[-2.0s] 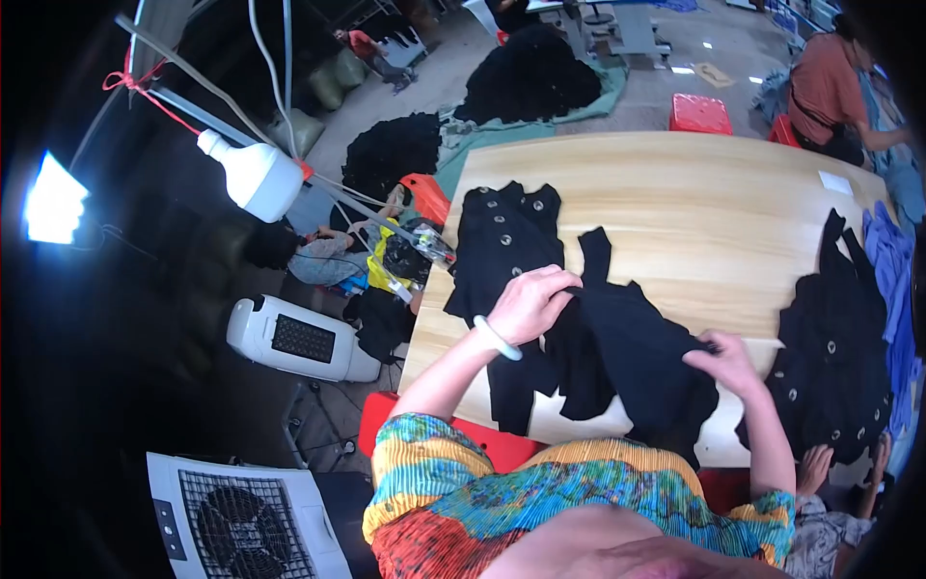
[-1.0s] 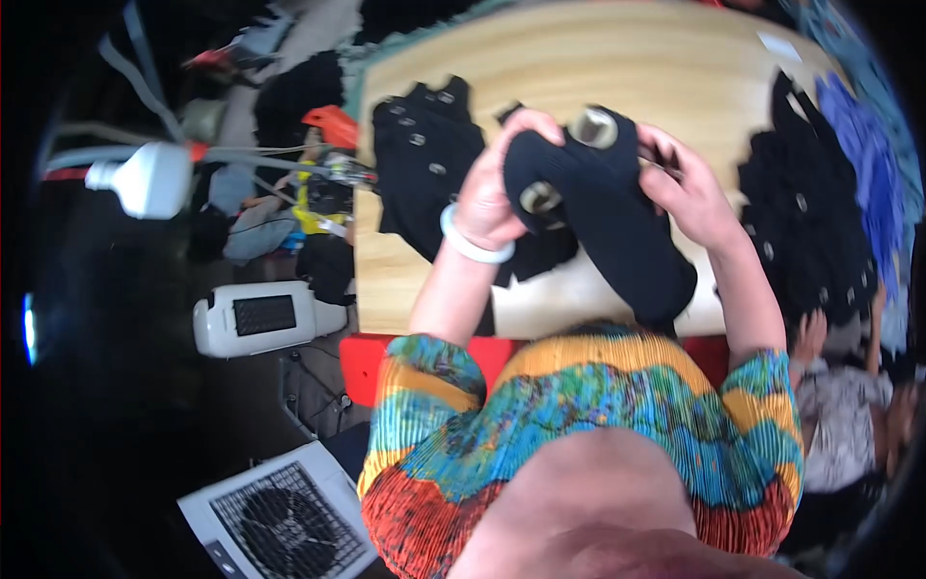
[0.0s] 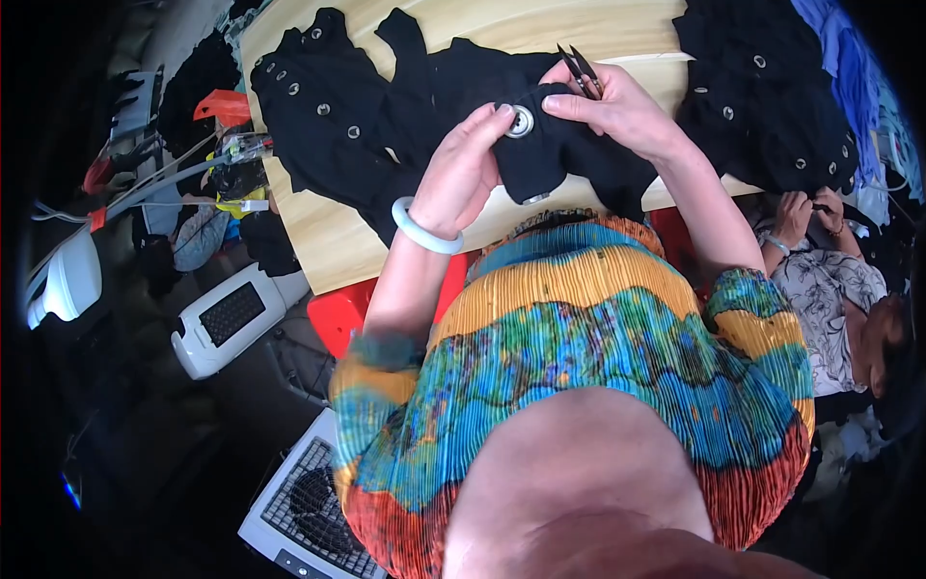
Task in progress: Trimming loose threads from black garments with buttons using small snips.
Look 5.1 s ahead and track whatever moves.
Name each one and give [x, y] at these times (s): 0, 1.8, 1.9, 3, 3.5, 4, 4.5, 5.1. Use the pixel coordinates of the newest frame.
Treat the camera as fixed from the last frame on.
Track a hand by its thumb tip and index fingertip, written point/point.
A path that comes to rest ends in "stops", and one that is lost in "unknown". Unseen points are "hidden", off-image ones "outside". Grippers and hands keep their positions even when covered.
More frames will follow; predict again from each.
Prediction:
black buttoned garment: [543, 133] [547, 100] [548, 100] [535, 93] [532, 92] [540, 91] [538, 95] [563, 113]
small thread snips: [583, 75] [601, 107] [598, 105] [591, 107] [595, 107] [600, 107] [604, 108] [612, 38]
left hand: [508, 107]/[525, 115] [515, 99]/[534, 105] [518, 100]/[535, 108] [536, 131]/[537, 128] [521, 121]/[525, 120] [544, 129]/[547, 129] [517, 115]/[525, 115] [526, 159]/[545, 118]
right hand: [545, 101]/[542, 98] [572, 119]/[559, 97] [570, 117]/[553, 87] [572, 124]/[563, 121] [598, 136]/[581, 139] [583, 135]/[569, 152] [586, 127]/[583, 90] [585, 55]/[583, 43]

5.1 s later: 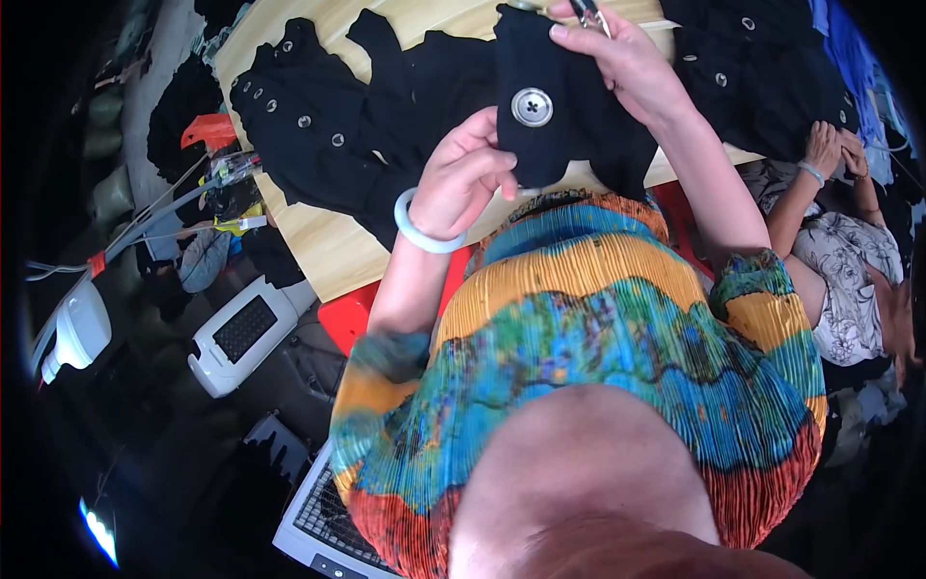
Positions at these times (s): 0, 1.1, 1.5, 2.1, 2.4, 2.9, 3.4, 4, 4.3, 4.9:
black buttoned garment: [543, 101] [527, 90] [531, 101] [525, 93] [531, 94] [537, 91] [531, 97] [518, 103] [522, 108] [531, 98]
small thread snips: [587, 13] [550, 138] [589, 110] [560, 127] [615, 91] [561, 136] [580, 74] [579, 88] [537, 73] [544, 117]
left hand: [508, 156]/[524, 109] [506, 120]/[527, 117] [492, 147]/[514, 115] [510, 135]/[528, 106] [495, 133]/[506, 97] [498, 134]/[505, 97] [493, 141]/[501, 103] [517, 191]/[528, 157] [523, 208]/[536, 175] [521, 232]/[528, 208]
right hand: [560, 36]/[557, 22] [555, 144]/[559, 137] [578, 115]/[576, 96] [573, 120]/[568, 103] [601, 116]/[602, 85] [569, 152]/[570, 133] [582, 98]/[580, 90] [562, 102]/[554, 77] [552, 93]/[547, 83] [552, 130]/[546, 113]

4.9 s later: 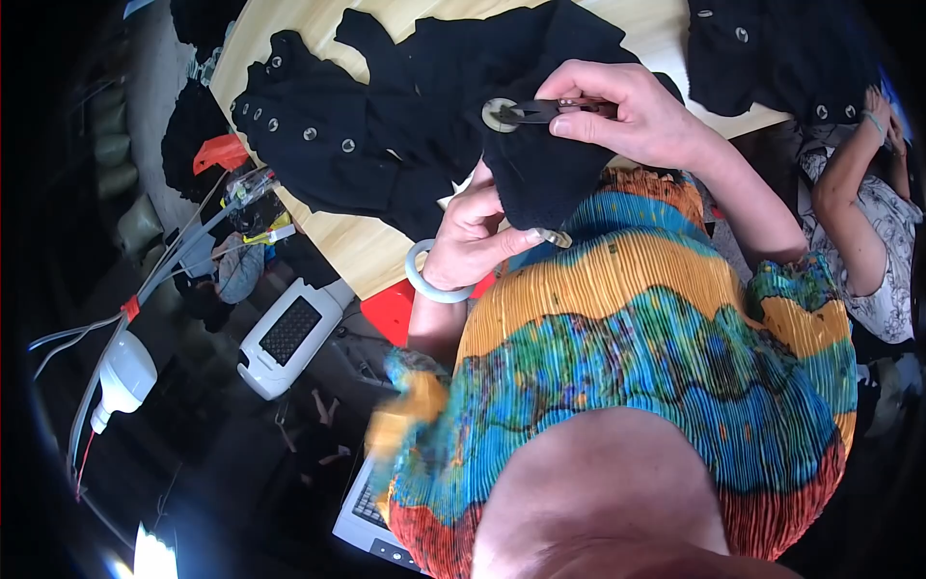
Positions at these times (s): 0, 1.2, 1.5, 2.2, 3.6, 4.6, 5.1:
black buttoned garment: [532, 90] [514, 83] [544, 114] [461, 181] [529, 85] [526, 74] [590, 47]
small thread snips: [550, 110] [562, 142] [601, 17] [497, 43] outside [608, 82] hidden
left hand: [540, 241]/[545, 215] [543, 244]/[550, 217] [522, 253]/[533, 224] [495, 266]/[483, 257] [483, 120]/[527, 121] [538, 120]/[558, 129] [529, 34]/[539, 36]
right hand: [562, 125]/[553, 105] [560, 141]/[523, 109] [571, 39]/[560, 34] [490, 71]/[494, 84] outside [590, 88]/[589, 82] [724, 301]/[723, 292]

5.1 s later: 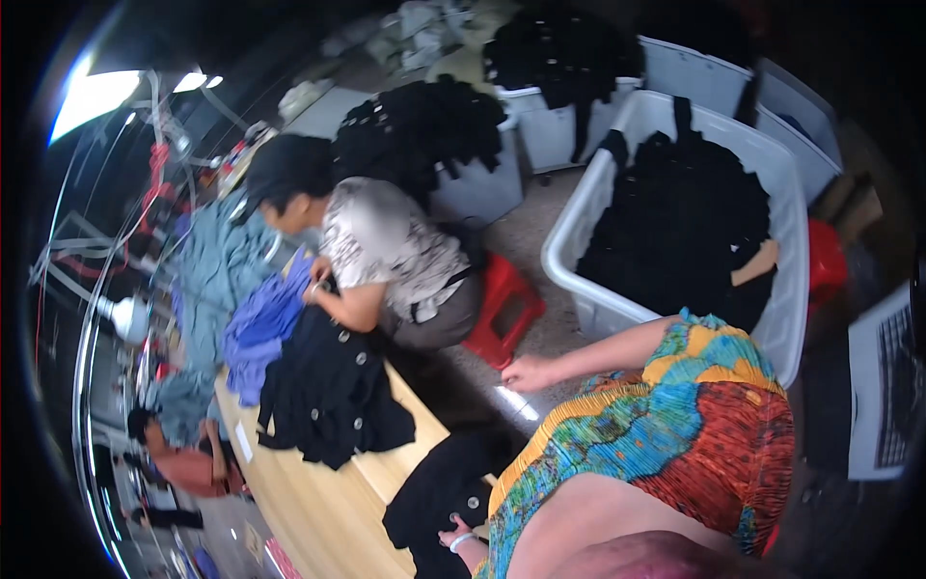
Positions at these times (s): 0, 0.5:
black buttoned garment: [441, 495] [458, 455]
left hand: [441, 533]/[443, 525] [343, 274]/[337, 257]
right hand: [505, 393]/[506, 392] [635, 267]/[636, 266]

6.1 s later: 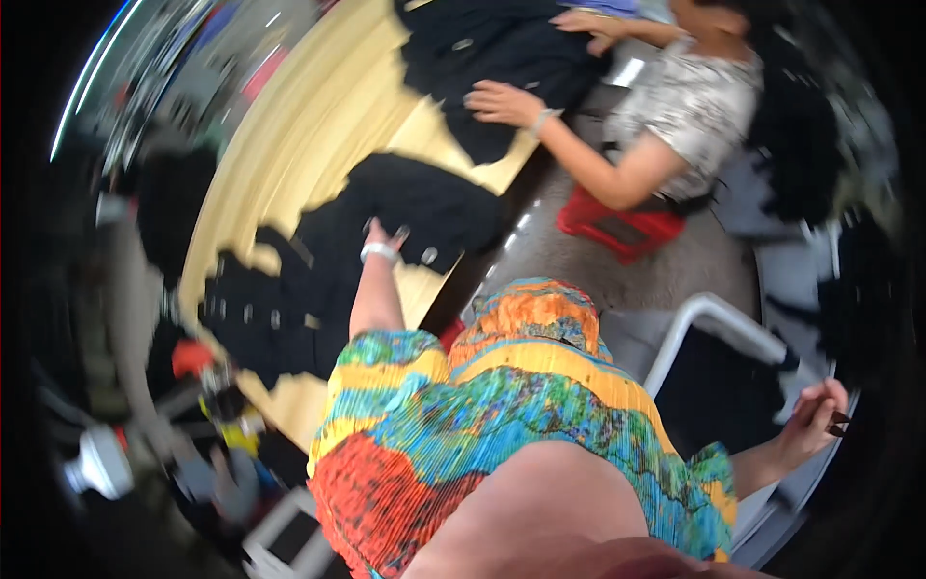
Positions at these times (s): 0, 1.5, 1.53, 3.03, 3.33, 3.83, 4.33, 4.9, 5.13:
black buttoned garment: [388, 217] [254, 276] [257, 278] [292, 234] [298, 237] [298, 232] [283, 241] [297, 231] [299, 227]
small thread snips: [831, 423] [281, 274] [285, 277] [305, 259] [311, 220] [312, 199] [247, 193] [317, 226] [318, 240]
left hand: [384, 210]/[392, 214] [263, 296]/[265, 285] [269, 297]/[271, 288] [286, 276]/[282, 257] [281, 277]/[281, 256] [293, 260]/[303, 250] [286, 267]/[279, 250] [291, 256]/[301, 238] [299, 254]/[305, 244]
right hand: [826, 409]/[828, 385] [280, 276]/[263, 275] [284, 275]/[268, 276] [311, 263]/[314, 255] [311, 237]/[311, 217] [303, 227]/[306, 212] [237, 223]/[239, 209] [310, 243]/[305, 222] [317, 247]/[313, 234]

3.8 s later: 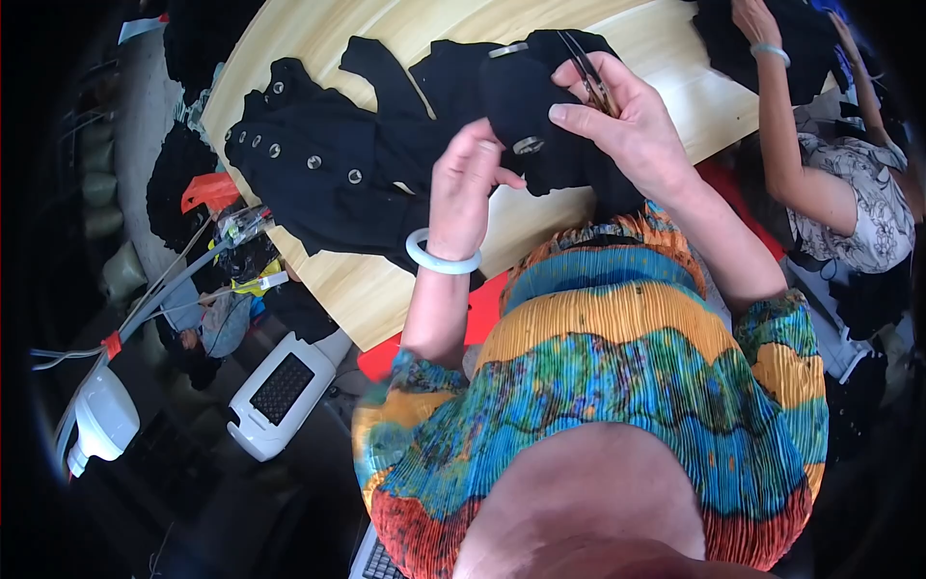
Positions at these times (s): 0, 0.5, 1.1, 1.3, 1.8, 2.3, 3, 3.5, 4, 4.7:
black buttoned garment: [521, 104] [522, 122] [526, 104] [528, 97] [533, 92] [531, 91] [534, 96] [537, 98] [540, 100] [557, 127]
small thread snips: [590, 77] [533, 8] [592, 129] [572, 145] [589, 126] [584, 118] [579, 142] [611, 144] [589, 152] [661, 133]
left hand: [486, 140]/[502, 128] [508, 171]/[505, 133] [496, 138]/[527, 118] [510, 140]/[531, 130] [530, 145]/[528, 131] [536, 140]/[540, 129] [522, 132]/[534, 129] [528, 137]/[544, 133] [546, 142]/[561, 142] [515, 193]/[534, 166]
right hand: [556, 112]/[557, 83] [484, 61]/[467, 24] [567, 149]/[564, 106] [567, 155]/[565, 129] [575, 133]/[581, 119] [568, 131]/[572, 108] [582, 152]/[587, 134] [588, 162]/[591, 130] [584, 158]/[587, 136] [633, 153]/[638, 114]

